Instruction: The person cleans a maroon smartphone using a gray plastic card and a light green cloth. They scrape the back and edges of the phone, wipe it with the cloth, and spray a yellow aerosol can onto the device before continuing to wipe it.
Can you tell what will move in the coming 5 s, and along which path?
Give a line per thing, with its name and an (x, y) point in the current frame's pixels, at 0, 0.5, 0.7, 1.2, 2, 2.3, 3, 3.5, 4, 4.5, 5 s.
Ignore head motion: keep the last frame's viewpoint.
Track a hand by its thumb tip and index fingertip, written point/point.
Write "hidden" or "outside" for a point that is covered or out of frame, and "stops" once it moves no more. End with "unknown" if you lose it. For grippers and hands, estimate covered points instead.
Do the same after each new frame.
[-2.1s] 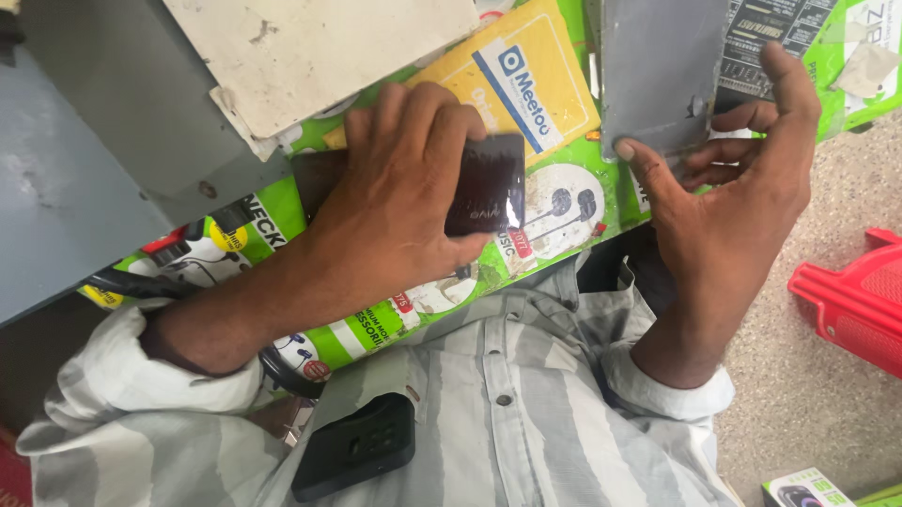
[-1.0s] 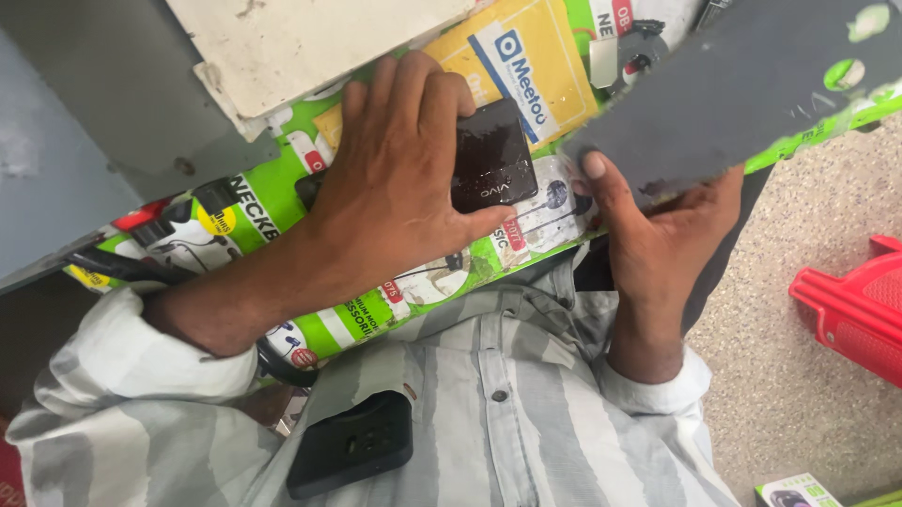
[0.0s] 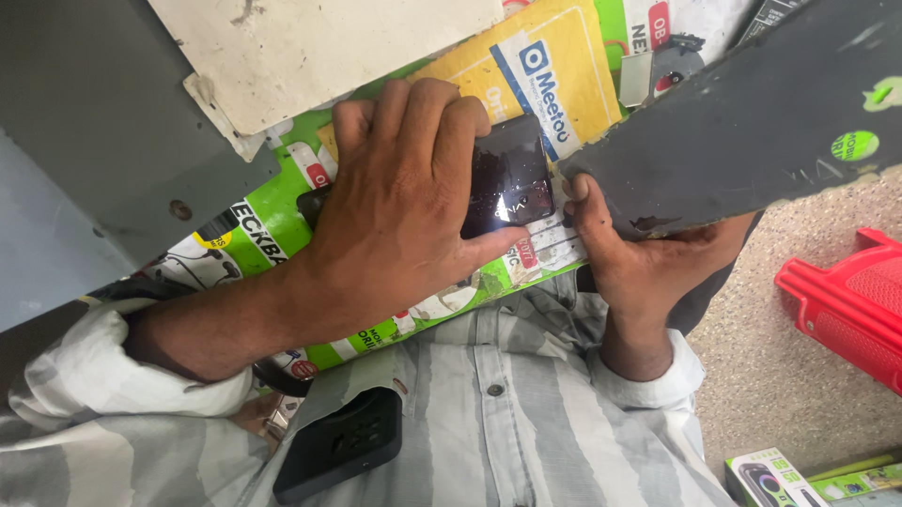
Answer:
maroon Vivo smartphone: (428, 194) (428, 197) (428, 197) (424, 199) (430, 196) (431, 196) (435, 190) (429, 196) (424, 209) (421, 218) (428, 204)
gray plastic card with light green back: (747, 127) (745, 131) (745, 131) (743, 75) (684, 79) (677, 87) (698, 93) (743, 107) (762, 120) (756, 123) (733, 317)
left hand: (514, 245)/(482, 131) (514, 248)/(479, 127) (512, 248)/(480, 132) (503, 267)/(502, 146) (511, 262)/(511, 136) (509, 262)/(506, 138) (515, 264)/(506, 136) (505, 256)/(502, 133) (510, 245)/(487, 143) (504, 247)/(477, 151) (507, 244)/(473, 144)
right hand: (580, 182)/(681, 155) (580, 182)/(674, 162) (578, 181)/(672, 162) (615, 161)/(775, 108) (580, 140)/(702, 66) (576, 149)/(688, 77) (580, 161)/(702, 70) (605, 166)/(750, 101) (614, 180)/(778, 127) (602, 190)/(733, 135) (597, 221)/(642, 217)

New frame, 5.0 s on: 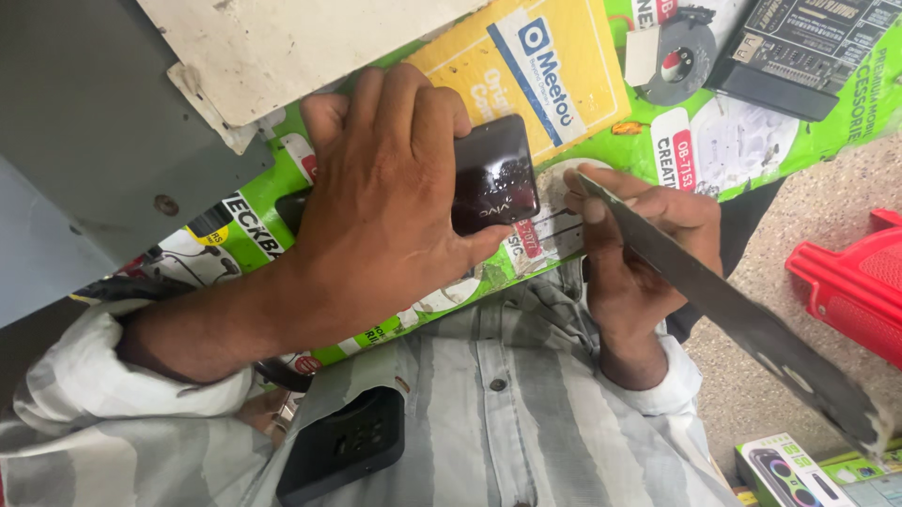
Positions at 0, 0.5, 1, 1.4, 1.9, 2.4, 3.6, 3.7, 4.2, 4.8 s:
maroon Vivo smartphone: (413, 199) (412, 197) (415, 197) (414, 198) (412, 200) (414, 198) (487, 270) (485, 270) (470, 245) (477, 237)
gray plastic card with light green back: (733, 310) (737, 192) (735, 182) (734, 204) (710, 213) (735, 170) (851, 300) (848, 308) (793, 315) (791, 310)
left hand: (498, 238)/(457, 135) (504, 228)/(452, 127) (508, 230)/(461, 124) (508, 233)/(458, 124) (503, 233)/(459, 128) (508, 230)/(454, 127) (559, 314)/(530, 211) (557, 303)/(514, 199) (544, 277)/(493, 184) (543, 269)/(491, 186)
right hand: (592, 211)/(639, 206) (560, 199)/(592, 178) (556, 197)/(604, 171) (545, 198)/(583, 187) (537, 186)/(560, 185) (548, 207)/(585, 188) (656, 230)/(683, 227) (627, 220)/(646, 225) (592, 214)/(645, 212) (589, 199)/(643, 202)

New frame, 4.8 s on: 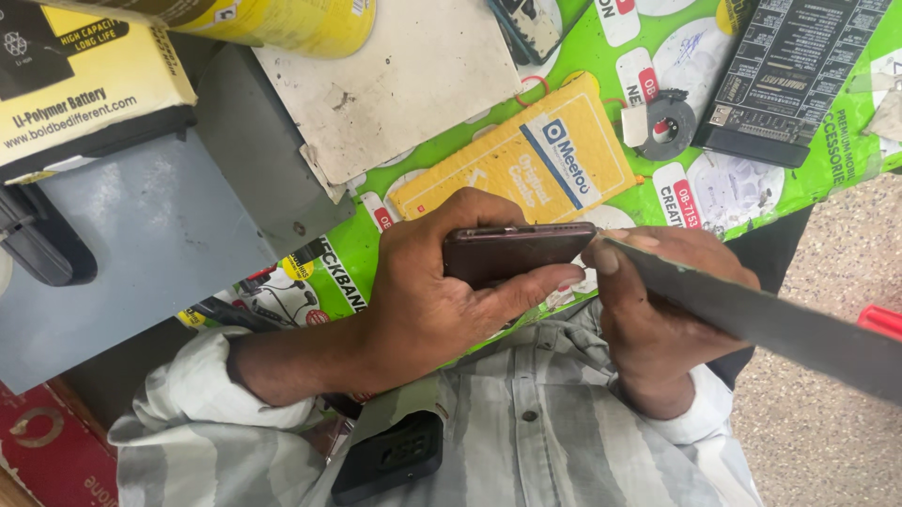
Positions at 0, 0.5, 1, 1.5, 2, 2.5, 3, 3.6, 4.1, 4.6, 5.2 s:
maroon Vivo smartphone: (516, 261) (526, 262) (532, 272) (531, 270) (460, 240) (442, 253) (449, 280) (455, 280) (467, 297) (473, 309) (485, 319)
gray plastic card with light green back: (768, 321) (751, 348) (792, 276) (783, 269) (748, 353) (658, 433) (648, 431) (701, 392) (672, 406) (679, 409) (704, 428)
left hand: (565, 285)/(525, 225) (575, 309)/(533, 241) (576, 309)/(531, 249) (577, 297)/(531, 241) (482, 209)/(445, 189) (460, 262)/(400, 209) (469, 293)/(404, 227) (521, 298)/(456, 239) (523, 335)/(461, 275) (445, 350)/(477, 285) (495, 337)/(503, 293)
right hand: (602, 239)/(645, 241) (599, 238)/(626, 231) (611, 247)/(632, 235) (621, 256)/(645, 237) (616, 292)/(640, 285) (574, 339)/(588, 314) (574, 346)/(580, 317) (564, 283)/(580, 270) (554, 290)/(577, 274) (558, 294)/(582, 287) (558, 323)/(592, 303)

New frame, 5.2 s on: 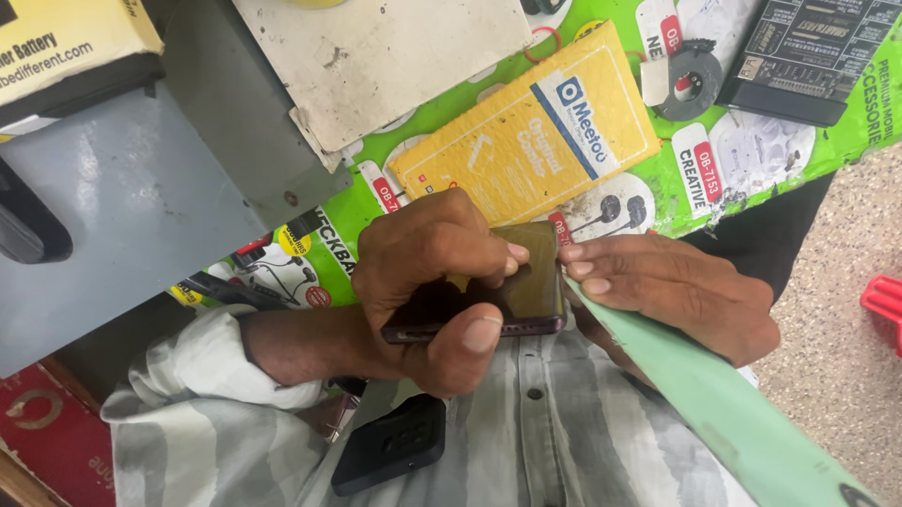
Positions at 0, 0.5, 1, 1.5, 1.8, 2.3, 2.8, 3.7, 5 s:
maroon Vivo smartphone: (486, 293) (493, 296) (497, 309) (467, 212) (462, 197) (482, 171) (499, 186) (486, 210) (470, 222)
gray plastic card with light green back: (719, 408) (743, 423) (781, 440) (846, 179) (811, 228) (793, 232) (756, 183) (751, 184) (666, 407)
left hand: (497, 312)/(506, 265) (513, 314)/(510, 272) (527, 311)/(506, 292) (381, 80)/(428, 128) (321, 80)/(390, 136) (319, 103)/(418, 94) (357, 126)/(422, 111) (409, 177)/(387, 130) (528, 236)/(403, 181)
right hand: (564, 297)/(601, 276) (570, 306)/(617, 286) (598, 331)/(641, 308) (764, 155)/(804, 145) (702, 217)/(723, 208) (617, 286)/(629, 258) (653, 241)/(652, 190) (642, 235)/(661, 169) (607, 322)/(603, 273)

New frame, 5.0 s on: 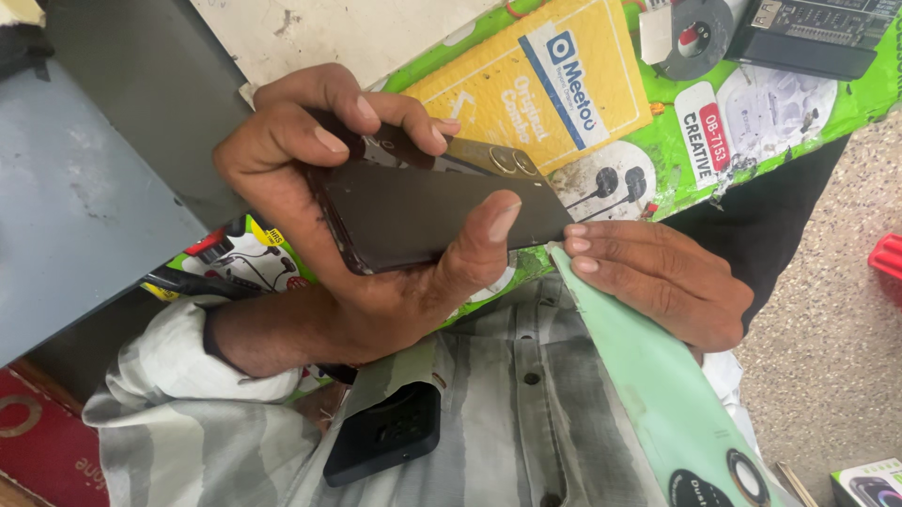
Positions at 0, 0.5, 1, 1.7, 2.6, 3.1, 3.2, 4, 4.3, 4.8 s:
maroon Vivo smartphone: (430, 201) (437, 215) (441, 217) (444, 220) (449, 218) (444, 214) (445, 212) (465, 274) (466, 272) (497, 265)
gray plastic card with light green back: (660, 394) (667, 394) (640, 386) (647, 386) (625, 382) (626, 380) (629, 378) (610, 401) (623, 398) (637, 406)
left hand: (501, 214)/(344, 158) (523, 244)/(355, 170) (521, 243)/(366, 170) (521, 243)/(375, 192) (508, 242)/(382, 186) (501, 233)/(375, 176) (496, 231)/(372, 175) (468, 441)/(312, 362) (451, 435)/(303, 364) (504, 421)/(340, 385)
right hand: (595, 303)/(591, 248) (582, 304)/(582, 249) (569, 290)/(574, 236) (579, 295)/(572, 234) (568, 288)/(569, 232) (571, 285)/(574, 235) (572, 280)/(577, 233) (612, 277)/(615, 273) (614, 270)/(625, 280) (606, 285)/(622, 299)

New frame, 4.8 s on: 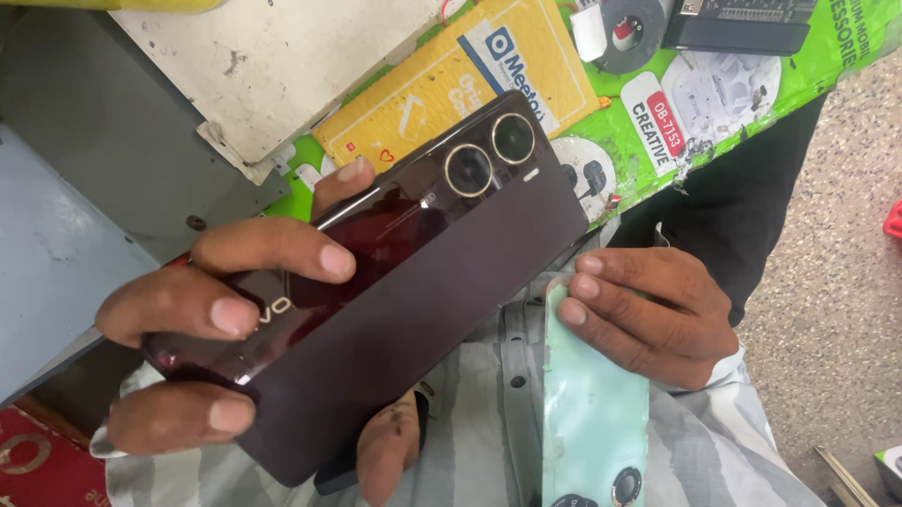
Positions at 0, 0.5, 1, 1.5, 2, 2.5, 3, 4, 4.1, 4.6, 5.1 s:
maroon Vivo smartphone: (383, 293) (384, 299) (400, 312) (394, 316) (499, 182) (556, 210) (359, 124) (335, 125) (332, 127) (341, 131) (333, 132)
gray plastic card with light green back: (595, 408) (791, 263) (764, 201) (773, 165) (858, 114) outside (734, 149) (613, 136) (615, 141) (597, 169) (587, 186)
left hand: (408, 442)/(205, 427) (259, 401)/(242, 344) (461, 467)/(267, 459) (465, 468)/(264, 443) (243, 445)/(307, 257) (406, 192)/(552, 141) (212, 101)/(389, 91) (190, 118)/(373, 111) (192, 124)/(371, 120) (218, 137)/(377, 123) (214, 140)/(363, 119)
right hand: (559, 290)/(569, 303) (660, 231)/(690, 201) (582, 274)/(608, 207) (624, 221)/(605, 195) (677, 154)/(699, 119) (719, 96)/(773, 57) (601, 200)/(619, 168) (532, 241)/(538, 208) (524, 246)/(534, 200) (486, 257)/(508, 183) (497, 253)/(540, 152)

